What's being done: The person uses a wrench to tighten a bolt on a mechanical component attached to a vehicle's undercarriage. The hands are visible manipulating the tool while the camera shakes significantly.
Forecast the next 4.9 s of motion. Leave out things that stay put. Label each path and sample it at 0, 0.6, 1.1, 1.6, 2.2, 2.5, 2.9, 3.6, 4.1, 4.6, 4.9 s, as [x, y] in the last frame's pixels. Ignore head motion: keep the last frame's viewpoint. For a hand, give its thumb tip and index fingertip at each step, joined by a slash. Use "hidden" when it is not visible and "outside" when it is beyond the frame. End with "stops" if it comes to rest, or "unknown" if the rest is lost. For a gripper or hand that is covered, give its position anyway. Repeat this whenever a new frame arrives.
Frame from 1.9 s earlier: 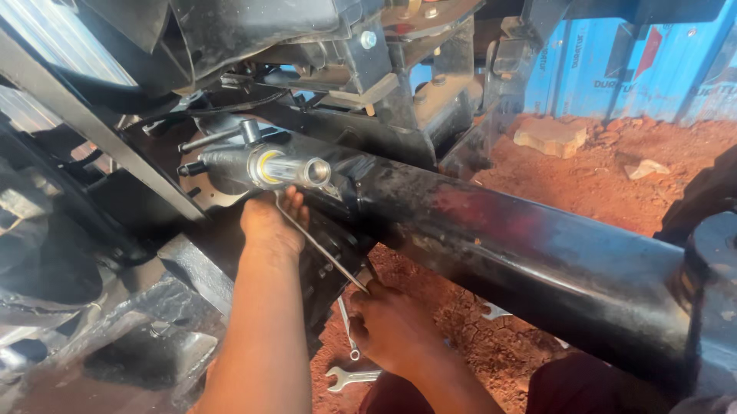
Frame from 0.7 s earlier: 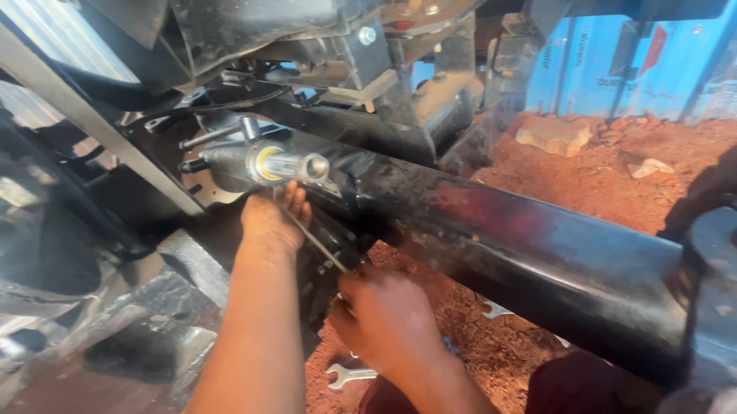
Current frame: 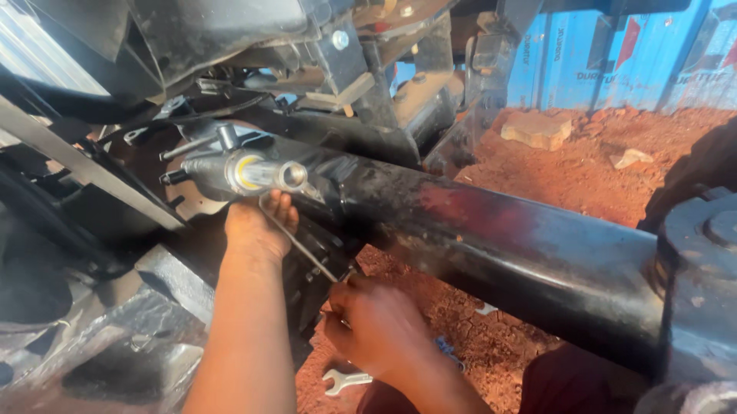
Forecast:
long offset ring wrench: [305, 250] [299, 248] [299, 248] [299, 249] [304, 251] [299, 252] [298, 253] [303, 255] [313, 247] [278, 234] [303, 257]
left hand: [251, 185]/[266, 185] [242, 189]/[260, 190] [243, 190]/[262, 184] [246, 183]/[260, 186] [239, 196]/[253, 192] [243, 194]/[257, 197] [245, 187]/[261, 190] [246, 192]/[258, 189] [240, 191]/[259, 183] [235, 190]/[252, 191] [240, 192]/[254, 192]
right hand: [323, 316]/[337, 311] [329, 315]/[339, 306] [259, 259]/[253, 245] [337, 312]/[341, 309] [310, 288]/[333, 260] [335, 302]/[343, 279] [317, 290]/[333, 289] [342, 309]/[348, 333] [346, 283]/[345, 303] [298, 302]/[322, 326] [342, 322]/[353, 336]

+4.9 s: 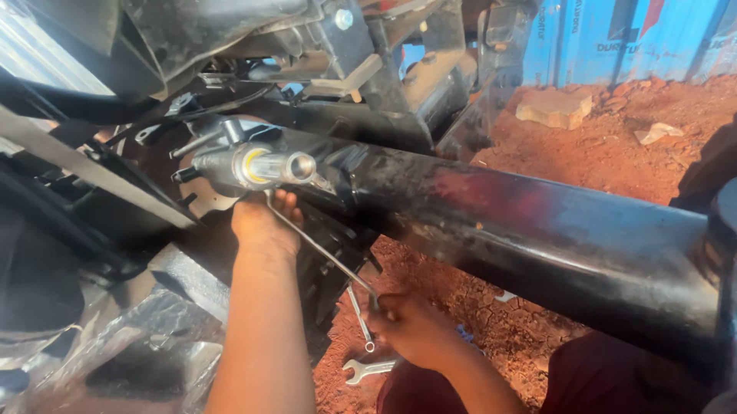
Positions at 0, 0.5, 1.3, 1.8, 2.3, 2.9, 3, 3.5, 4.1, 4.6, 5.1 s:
long offset ring wrench: [322, 251] [321, 244] [320, 252] [304, 233] [283, 213] [325, 248] [318, 243] [326, 255] [314, 252] [306, 231] [323, 257]
left hand: [256, 187]/[270, 187] [261, 179]/[276, 184] [257, 188]/[270, 192] [252, 194]/[262, 192] [262, 184]/[272, 182] [266, 184]/[278, 185] [260, 181]/[274, 181] [267, 193]/[277, 190] stops
right hand: [365, 315]/[377, 329] [346, 309]/[362, 327] [362, 322]/[372, 339] [313, 278]/[336, 301] [284, 244]/[297, 270] [368, 320]/[372, 334] [351, 310]/[362, 326] [368, 324]/[372, 335] [342, 300]/[348, 307] [342, 293]/[353, 299] [371, 325]/[375, 327]

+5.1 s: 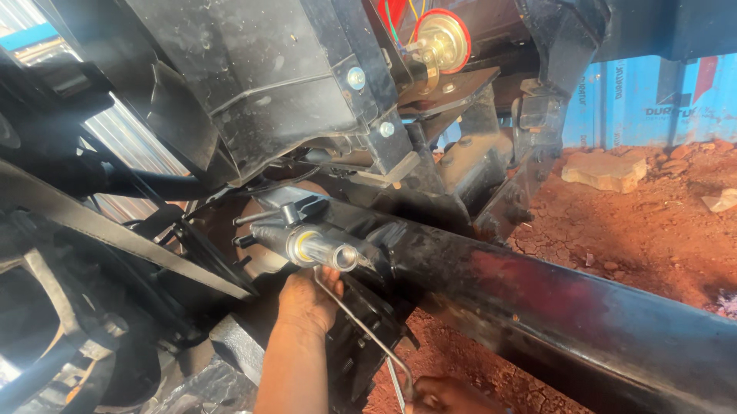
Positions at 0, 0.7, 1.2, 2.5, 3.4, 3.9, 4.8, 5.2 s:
long offset ring wrench: [362, 325] [340, 305] [355, 330] [358, 325] [357, 325] [351, 315] [359, 321] [341, 304]
right hand: [409, 405]/[414, 408] [376, 388]/[386, 397] [393, 409]/outside [395, 405]/outside [404, 407]/outside [379, 384]/[402, 397] [403, 398]/[409, 407] [385, 378]/[401, 384]

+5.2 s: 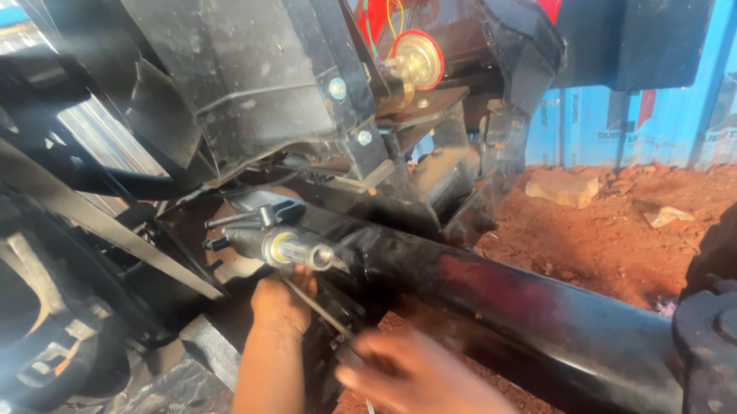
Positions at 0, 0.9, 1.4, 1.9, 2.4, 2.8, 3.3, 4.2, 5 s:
long offset ring wrench: [316, 307] [338, 327] [309, 299] [327, 319] [330, 329] [331, 330] [324, 326] [311, 315] [304, 298]
right hand: [357, 378]/[372, 385] [376, 400]/outside [341, 374]/[354, 377] [355, 391]/[365, 411] outside outside [335, 395]/[347, 405] [324, 394]/[341, 395] [329, 376]/[341, 381]

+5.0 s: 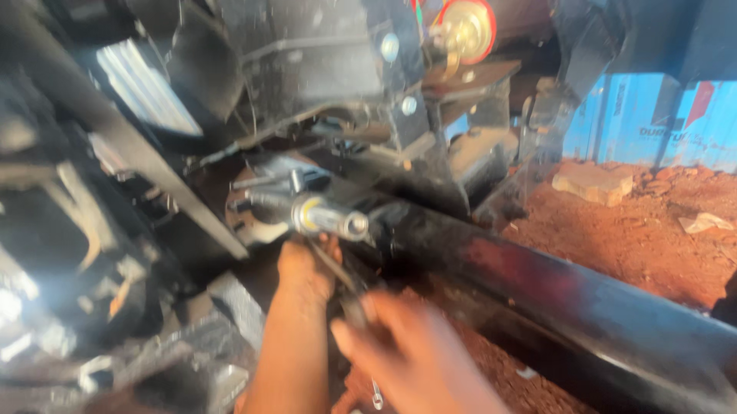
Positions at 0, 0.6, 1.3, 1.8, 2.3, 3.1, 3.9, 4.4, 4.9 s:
long offset ring wrench: [334, 269] [351, 299] [360, 297] [352, 302] [334, 278] [345, 291] [348, 301] [329, 276] [351, 300]
right hand: [356, 348]/[366, 354] [371, 376]/[388, 390] [388, 365]/[393, 362] [364, 373]/[370, 370] [363, 344]/[374, 338] [356, 354]/[363, 354] [372, 376]/[383, 385] [364, 350]/[387, 359] [383, 372]/[395, 386]

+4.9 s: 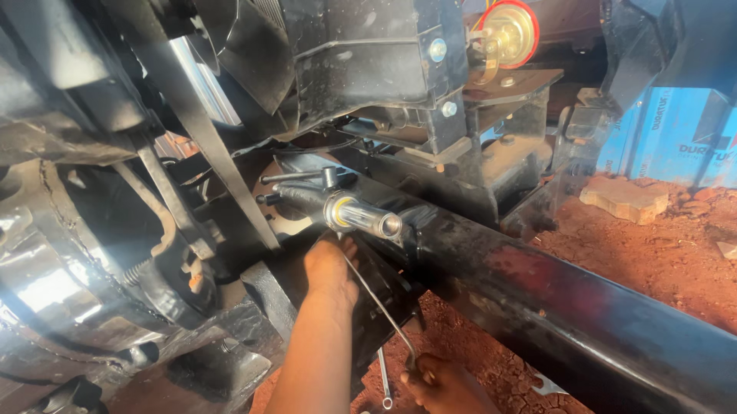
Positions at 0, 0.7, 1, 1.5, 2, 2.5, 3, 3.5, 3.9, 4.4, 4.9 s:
long offset ring wrench: [378, 301] [361, 267] [372, 295] [349, 260] [374, 301] [357, 270] [376, 300] [357, 294] [373, 299] [364, 300] [374, 295]
left hand: [333, 231]/[340, 229] [329, 225]/[341, 223] [326, 232]/[335, 231] [325, 231]/[335, 236] [328, 234]/[341, 231] [326, 229]/[338, 229] [334, 231]/[345, 231] [314, 234]/[324, 235] [335, 231]/[343, 228] [313, 234]/[325, 232] [334, 227]/[342, 228]
right hand: [407, 377]/[418, 392] [368, 339]/[368, 335] [396, 374]/[407, 384] [348, 329]/[350, 327] [409, 390]/[425, 403] [369, 351]/[387, 364] [408, 380]/[417, 395] [383, 381]/[388, 379] [403, 381]/[412, 393] [376, 382]/[383, 389] [386, 371]/[403, 383]

